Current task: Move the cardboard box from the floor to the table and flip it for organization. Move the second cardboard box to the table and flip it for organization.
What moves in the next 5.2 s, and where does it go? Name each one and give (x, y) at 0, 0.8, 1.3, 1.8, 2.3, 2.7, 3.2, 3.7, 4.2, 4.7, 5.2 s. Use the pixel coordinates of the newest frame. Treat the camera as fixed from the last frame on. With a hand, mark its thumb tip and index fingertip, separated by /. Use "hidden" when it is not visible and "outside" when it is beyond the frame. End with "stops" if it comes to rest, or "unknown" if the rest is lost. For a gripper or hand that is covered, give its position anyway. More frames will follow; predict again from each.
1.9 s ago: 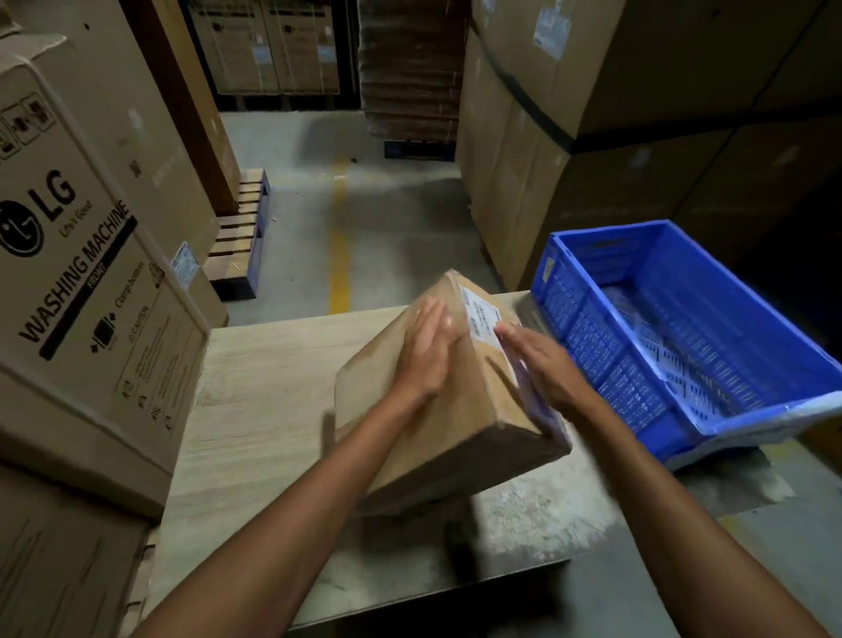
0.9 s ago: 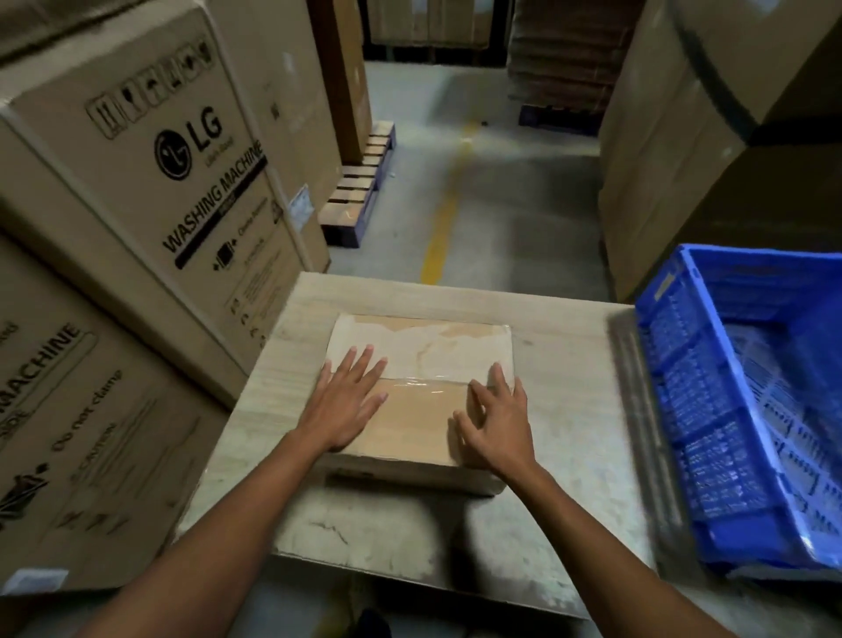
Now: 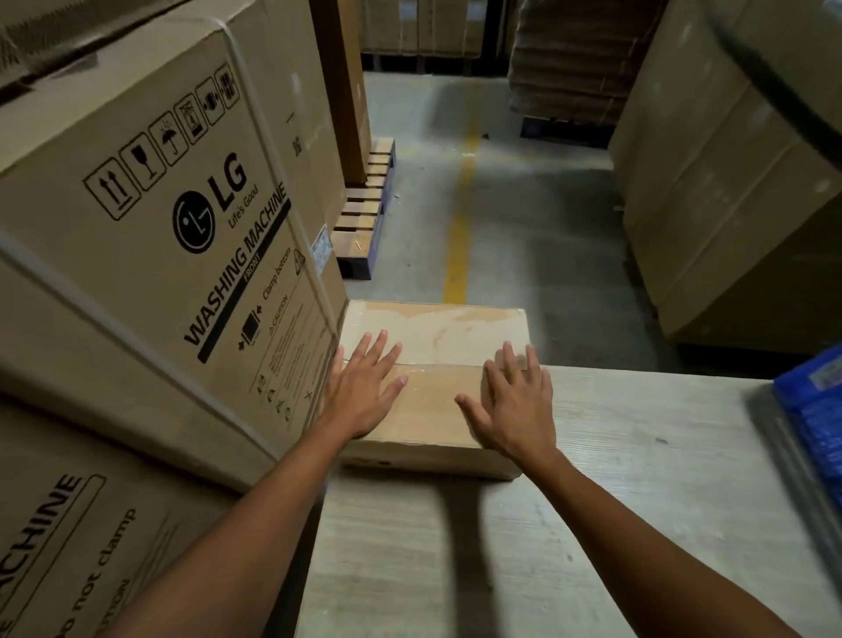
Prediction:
taped cardboard box with white and tan flaps: (432, 385) (411, 381) stops
cardboard box with torn patches and UN 3481 label: hidden hidden hidden hidden hidden hidden hidden outside outside (668, 614) (650, 583)

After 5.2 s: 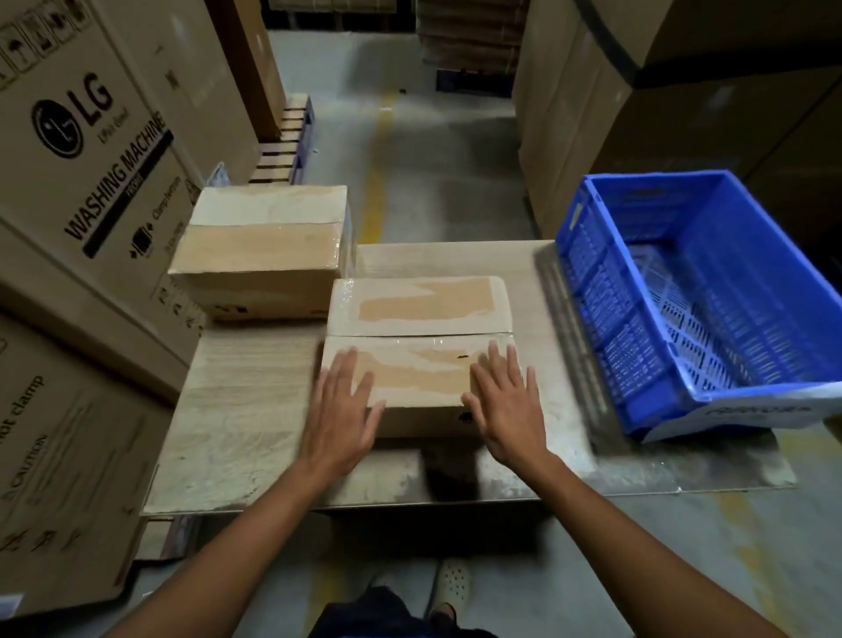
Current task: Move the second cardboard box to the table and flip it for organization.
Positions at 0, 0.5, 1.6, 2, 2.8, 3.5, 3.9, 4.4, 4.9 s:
left hand: (380, 402)/(366, 369) (382, 418)/(375, 388) (386, 360)/(379, 336) (446, 356)/(445, 331) (454, 323)/(452, 295) (377, 323)/(363, 290) (377, 357)/(375, 322) (410, 373)/(373, 322) (367, 306)/(346, 310)
right hand: (467, 390)/(473, 364) (424, 405)/(443, 380) (390, 368)/(400, 342) (448, 365)/(471, 337) (455, 328)/(472, 299) (385, 329)/(393, 301) (378, 362)/(386, 333) (420, 371)/(447, 337) (471, 320)/(507, 324)

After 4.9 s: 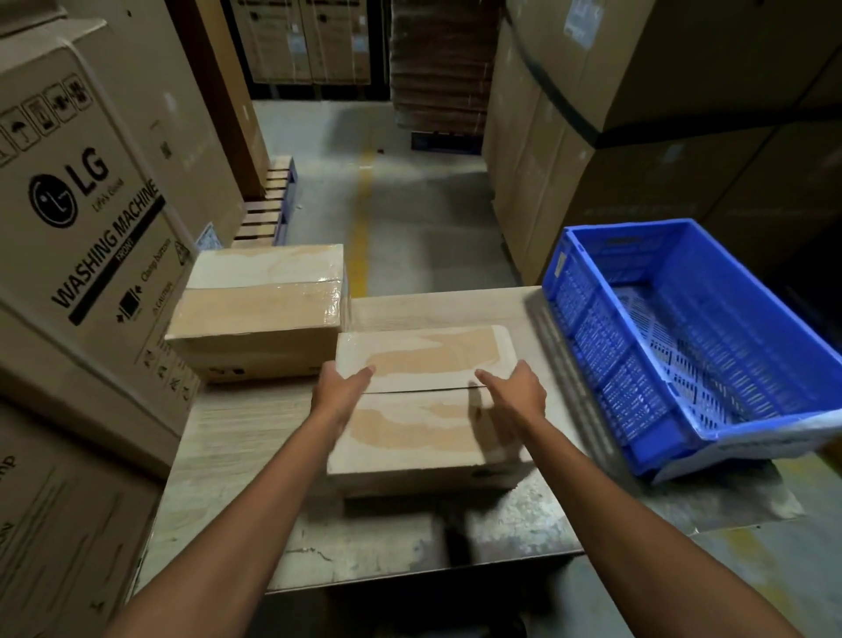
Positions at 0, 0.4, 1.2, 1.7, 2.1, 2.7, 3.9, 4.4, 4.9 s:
cardboard box with torn patches and UN 3481 label: (428, 408) (439, 389) (440, 400) (427, 395) (428, 393) (427, 393) (425, 392) (420, 392) (439, 396)
left hand: (375, 363)/(352, 367) (315, 352)/(335, 362) (360, 395)/(350, 371) (415, 432)/(415, 416) (383, 453)/(374, 402) (410, 457)/(411, 401) (408, 373)/(394, 347) (371, 351)/(352, 327) (379, 351)/(348, 338)
right hand: (478, 371)/(511, 372) (501, 375)/(538, 366) (532, 407)/(550, 384) (430, 426)/(430, 411) (401, 440)/(395, 404) (435, 436)/(439, 397) (427, 364)/(444, 341) (433, 344)/(442, 332) (495, 333)/(525, 322)

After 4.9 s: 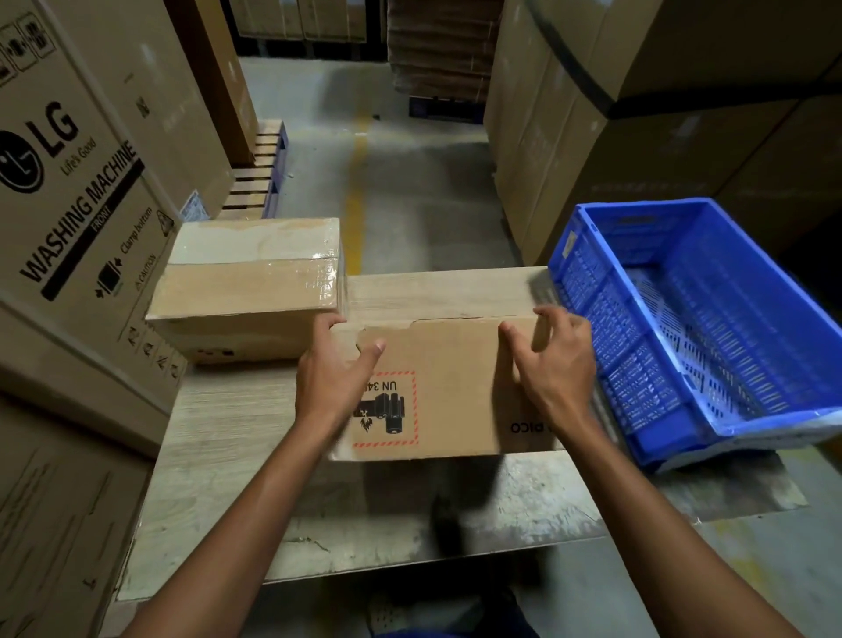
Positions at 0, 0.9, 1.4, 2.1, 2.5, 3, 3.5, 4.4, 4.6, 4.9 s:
cardboard box with torn patches and UN 3481 label: (445, 388) (452, 396) (449, 395) (446, 391) (447, 393) (452, 392) (445, 393) (440, 363) stops
left hand: (381, 339)/(347, 325) (406, 445)/(398, 418) (428, 433)/(419, 409) (486, 409)/(485, 374) (445, 368)/(434, 332) (413, 360)/(400, 325) (394, 349)/(358, 335) (338, 364)/(325, 356) (392, 376)/(383, 354) (439, 404)/(433, 376)
right hand: (507, 321)/(538, 309) (432, 435)/(431, 416) (440, 428)/(447, 405) (498, 393)/(510, 365) (451, 358)/(465, 329) (424, 362)/(421, 329) (476, 353)/(520, 334) (521, 384)/(554, 365) (496, 393)/(501, 360) (481, 406)/(490, 362)

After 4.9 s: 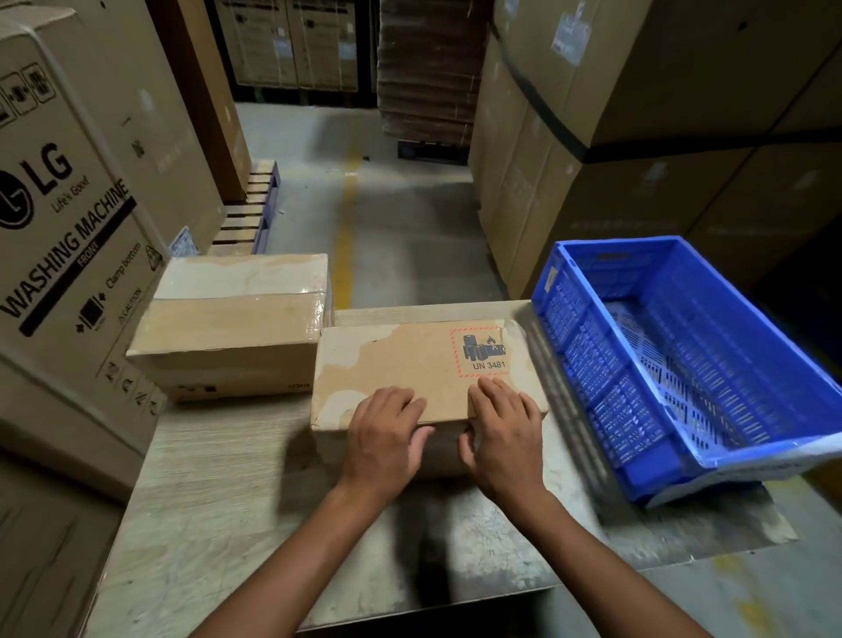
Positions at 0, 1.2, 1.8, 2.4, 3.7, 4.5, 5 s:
cardboard box with torn patches and UN 3481 label: (426, 392) (428, 388) (425, 386) (426, 389) (422, 429) stops
left hand: (425, 439)/(419, 411) (383, 398)/(370, 350) (434, 392)/(426, 340) (423, 365)/(397, 338) (348, 478)/(333, 459) (360, 470)/(360, 463) (403, 440)/(399, 402)
right hand: (467, 440)/(475, 396) (379, 379)/(382, 348) (436, 365)/(433, 345) (464, 361)/(488, 338) (506, 474)/(526, 470) (377, 497)/(384, 457) (411, 442)/(413, 408)

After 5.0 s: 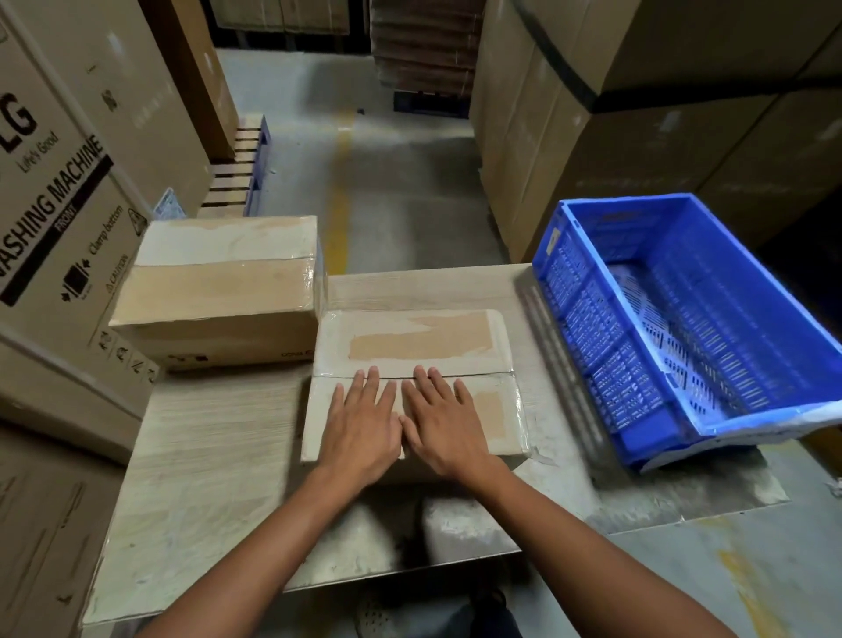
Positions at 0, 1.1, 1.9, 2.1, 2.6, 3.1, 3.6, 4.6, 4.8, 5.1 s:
cardboard box with torn patches and UN 3481 label: (416, 392) (396, 389) (328, 373) (307, 372) (391, 359) (429, 361) stops
left hand: (397, 409)/(392, 371) (466, 390)/(442, 353) (296, 316)/(289, 265) (255, 316)/(269, 288) (336, 333)/(342, 306) (407, 366)/(407, 349) (411, 367)/(406, 375) (420, 289)/(429, 263) (425, 286)/(427, 241) (417, 289)/(393, 284)
right hand: (404, 412)/(407, 377) (466, 405)/(484, 381) (302, 372)/(280, 335) (294, 360)/(308, 325) (397, 329)/(407, 317) (435, 376)/(435, 368) (436, 381)/(435, 381) (436, 295)/(428, 288) (431, 290)/(433, 273) (438, 288)/(480, 260)

